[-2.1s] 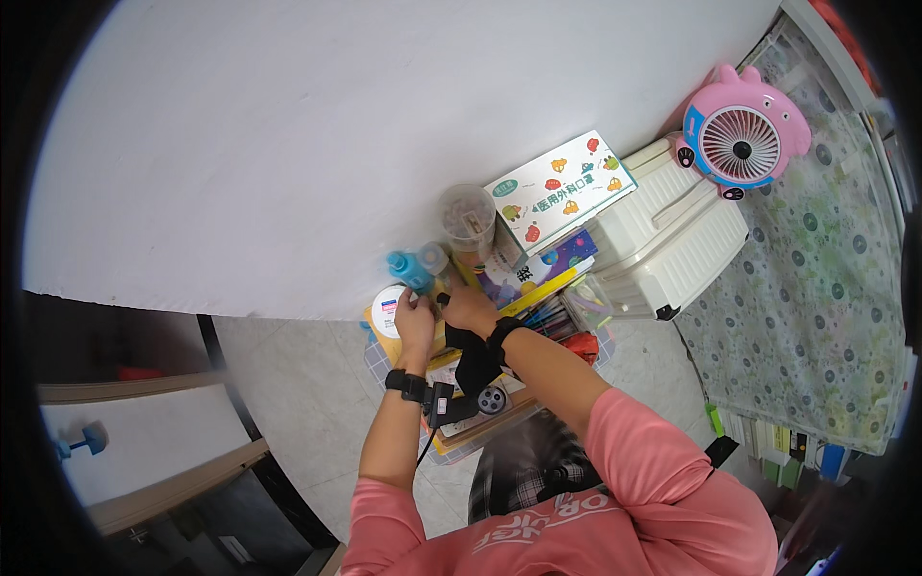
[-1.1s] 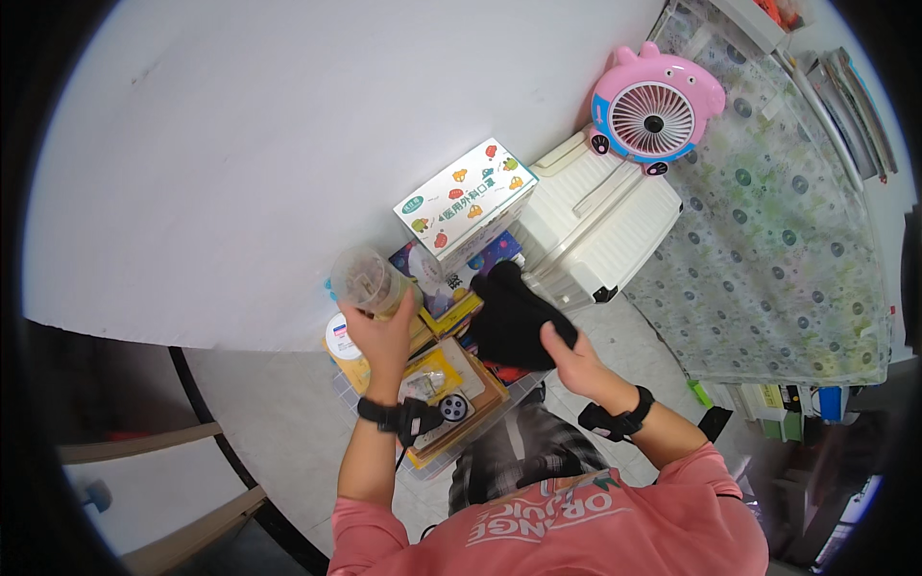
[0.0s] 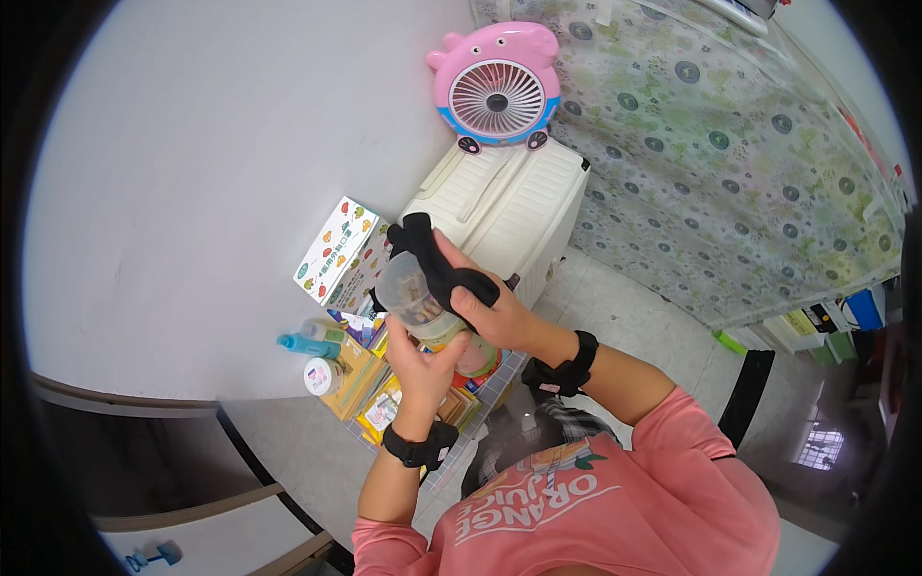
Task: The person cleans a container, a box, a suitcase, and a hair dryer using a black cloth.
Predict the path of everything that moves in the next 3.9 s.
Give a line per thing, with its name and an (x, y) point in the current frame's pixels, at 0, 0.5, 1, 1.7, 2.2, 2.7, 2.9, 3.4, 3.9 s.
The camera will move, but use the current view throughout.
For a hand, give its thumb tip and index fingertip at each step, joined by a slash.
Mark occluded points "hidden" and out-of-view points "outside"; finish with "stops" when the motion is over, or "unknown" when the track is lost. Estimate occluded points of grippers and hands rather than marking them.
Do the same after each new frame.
black cloth: (436, 262) (471, 300) (411, 307) (456, 248) (485, 338) (398, 276) (442, 330) (437, 230) (480, 257)
green pencil container with clear lid: (431, 312) (423, 306) (469, 340) (444, 318) (378, 287) (463, 378) (390, 289) (428, 309) (417, 317)
left hand: (457, 334)/(414, 296) (431, 326)/(378, 286) (477, 362)/(447, 319) (453, 337)/(420, 293) (366, 302)/(331, 275) (364, 304)/(380, 267) (345, 305)/(358, 268) (418, 327)/(377, 272) (402, 338)/(392, 287)
right hand: (447, 292)/(432, 239) (480, 335)/(472, 280) (422, 306)/(419, 296) (467, 288)/(452, 239) (505, 368)/(482, 341) (422, 334)/(388, 282) (468, 374)/(426, 352) (448, 274)/(422, 215) (493, 266)/(462, 252)

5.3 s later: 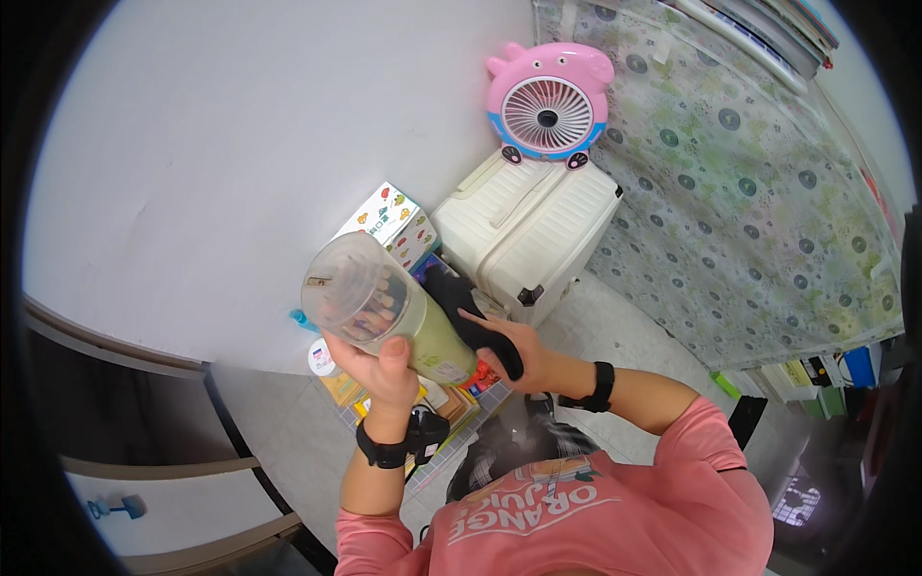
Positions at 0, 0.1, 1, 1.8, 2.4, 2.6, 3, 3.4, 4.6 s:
black cloth: (468, 312) (479, 310) (456, 308) (476, 240) (517, 291) (482, 255) (482, 271) (484, 333) (426, 373)
green pencil container with clear lid: (389, 314) (385, 313) (390, 300) (448, 314) (404, 305) (435, 304) (432, 292) (401, 307) (347, 350)
left hand: (391, 340)/(342, 282) (387, 341)/(344, 279) (388, 310)/(353, 267) (488, 345)/(426, 284) (362, 309)/(379, 264) (422, 317)/(417, 266) (460, 296)/(401, 266) (444, 314)/(374, 292) (369, 351)/(323, 342)
right hand: (479, 355)/(465, 310) (489, 331)/(474, 300) (475, 355)/(461, 303) (509, 213)/(477, 221) (522, 313)/(514, 286) (470, 300)/(443, 229) (466, 312)/(462, 244) (477, 311)/(467, 300) (398, 329)/(410, 326)

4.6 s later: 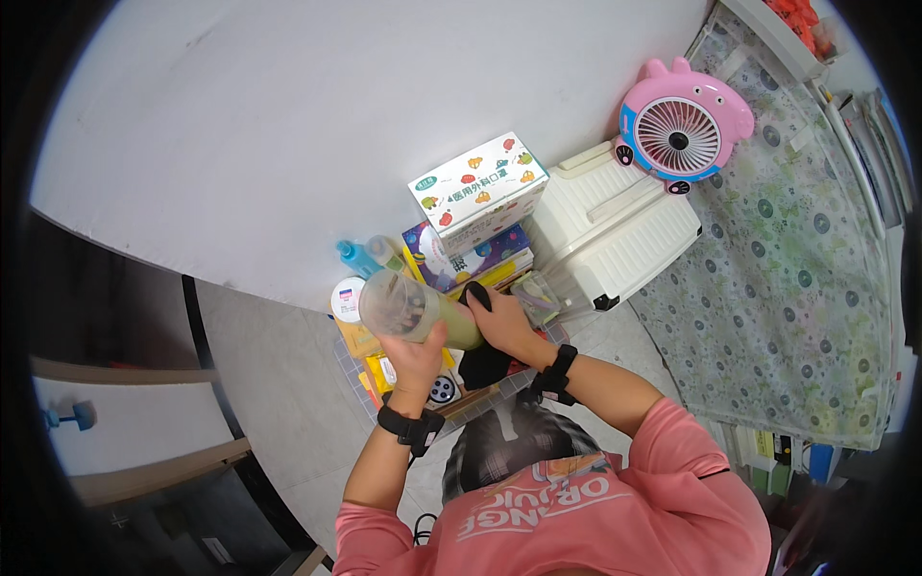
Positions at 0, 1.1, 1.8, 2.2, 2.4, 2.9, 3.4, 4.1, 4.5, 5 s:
black cloth: (483, 353) (508, 269) (571, 206) (578, 168) (587, 162) (542, 193) (522, 196) (532, 262) (553, 181) (532, 268)
green pencil container with clear lid: (419, 312) (403, 226) (409, 213) stops
white patterned face mask box: (478, 193) (478, 193) (478, 193) (497, 199) (490, 206) (490, 257) (498, 247) (522, 237) (522, 249) (520, 227)
left hand: (442, 319)/(383, 292) (429, 250)/(376, 240) (451, 269)/(417, 245) (508, 288)/(457, 266) (493, 278)/(422, 249) (510, 307)/(439, 268) (512, 302)/(451, 263) (512, 309)/(455, 267) (526, 304)/(459, 264) (508, 296)/(438, 254)
right hand: (468, 297)/(476, 295) (523, 272)/(526, 258) (577, 218)/(576, 197) (575, 180)/(577, 160) (589, 177)/(586, 158) (543, 265)/(530, 220) (534, 241)/(514, 216) (543, 314)/(523, 289) (546, 222)/(543, 189) (546, 310)/(526, 285)

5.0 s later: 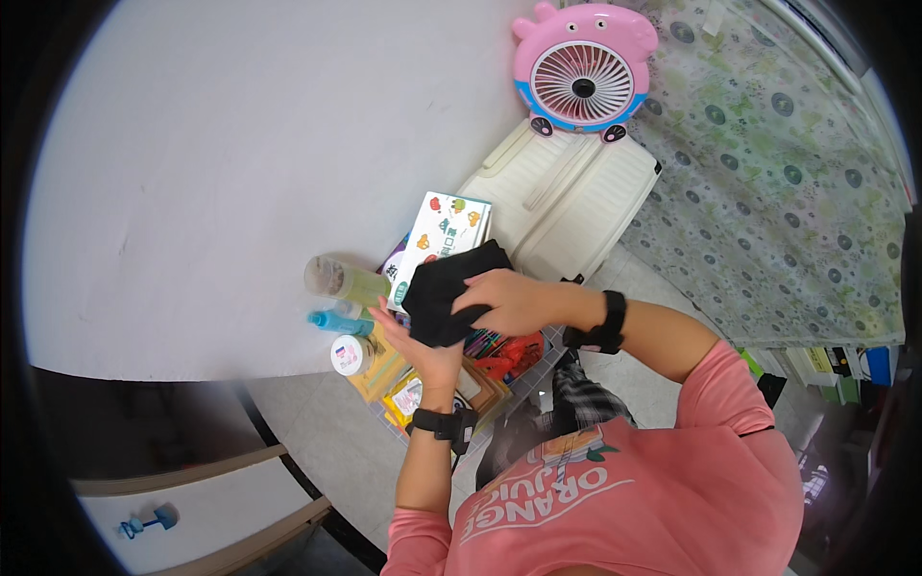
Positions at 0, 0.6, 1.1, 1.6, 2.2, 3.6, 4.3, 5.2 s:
black cloth: (449, 291) (447, 232) (460, 235) (429, 264) (416, 300) (476, 232) (467, 242) (526, 246)
white patterned face mask box: (439, 252) (403, 271) (411, 267) (401, 264) (399, 256) (428, 285) (447, 293) (454, 309)
left hand: (456, 317)/(372, 306) (426, 320)/(383, 295) (417, 312)/(380, 293) (398, 322)/(375, 297) (392, 320)/(367, 298) (460, 316)/(402, 262) (465, 336)/(380, 298) (473, 360)/(431, 306)
right hand: (475, 325)/(451, 308) (417, 248)/(424, 219) (458, 263)/(462, 231) (423, 315)/(417, 267) (445, 353)/(415, 324) (468, 291)/(442, 247) (486, 257)/(482, 238) (521, 222)/(517, 212)

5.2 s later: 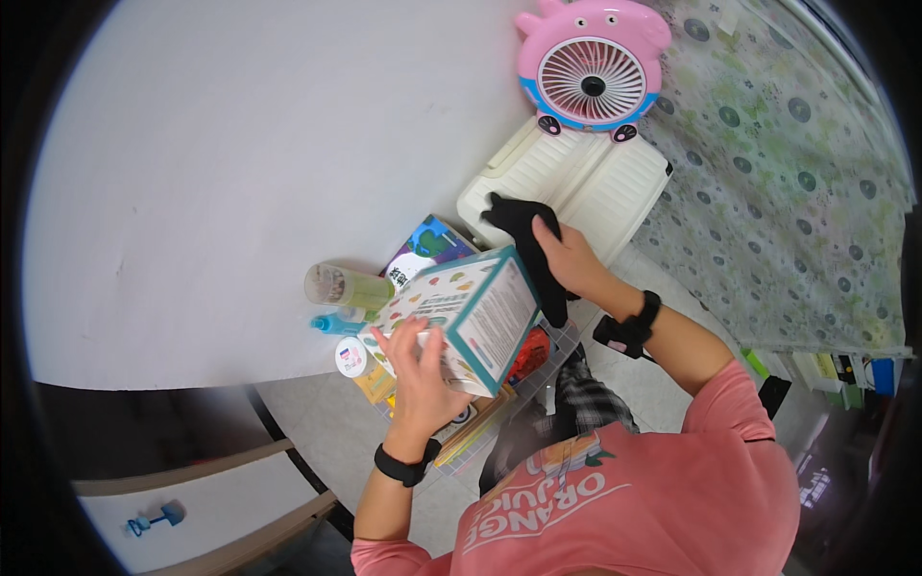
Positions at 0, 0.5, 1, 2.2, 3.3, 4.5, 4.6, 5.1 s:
black cloth: (533, 252) (498, 277) (473, 296) (503, 240) (463, 227) (486, 232) (526, 228) (480, 258)
white patterned face mask box: (458, 317) (444, 282) (424, 283) (443, 301) (438, 281) (469, 307) (464, 303) (435, 264)
left hand: (477, 370)/(433, 319) (440, 337)/(463, 303) (445, 330)/(404, 309) (442, 353)/(389, 315) (449, 340)/(394, 287) (482, 357)/(453, 311) (476, 356)/(479, 327) (424, 321)/(439, 297)
right hand: (527, 227)/(524, 215) (480, 307)/(473, 274) (456, 336)/(443, 299) (506, 280)/(499, 249) (478, 252)/(474, 223) (508, 272)/(491, 240) (526, 245)/(522, 231) (491, 297)/(488, 260)

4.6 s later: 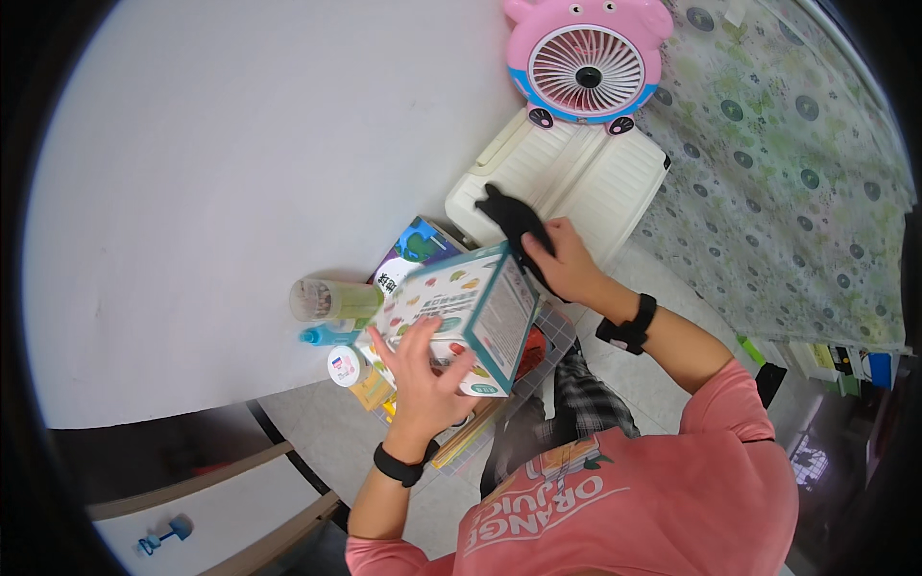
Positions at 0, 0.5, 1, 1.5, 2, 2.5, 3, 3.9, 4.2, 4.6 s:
black cloth: (519, 233) (472, 266) (446, 294) (507, 238) (471, 237) (441, 223) (503, 263) (491, 290) (476, 285) (473, 284)
white patterned face mask box: (457, 317) (422, 274) (418, 267) (435, 270) (432, 282) (433, 295) (400, 264) (401, 245) (399, 230) (395, 236)
left hand: (472, 371)/(473, 344) (415, 333)/(430, 309) (436, 322)/(398, 296) (425, 328)/(385, 307) (436, 327)/(387, 305) (440, 332)/(385, 313) (423, 325)/(351, 304) (411, 294)/(406, 246) (390, 281)/(397, 239) (398, 286)/(394, 246)
right hand: (520, 252)/(515, 236) (484, 306)/(479, 268) (459, 338)/(443, 292) (503, 279)/(502, 241) (486, 273)/(474, 234) (457, 260)/(440, 222) (495, 248)/(487, 260) (489, 270)/(492, 257) (470, 253)/(473, 232) (470, 239)/(471, 214)

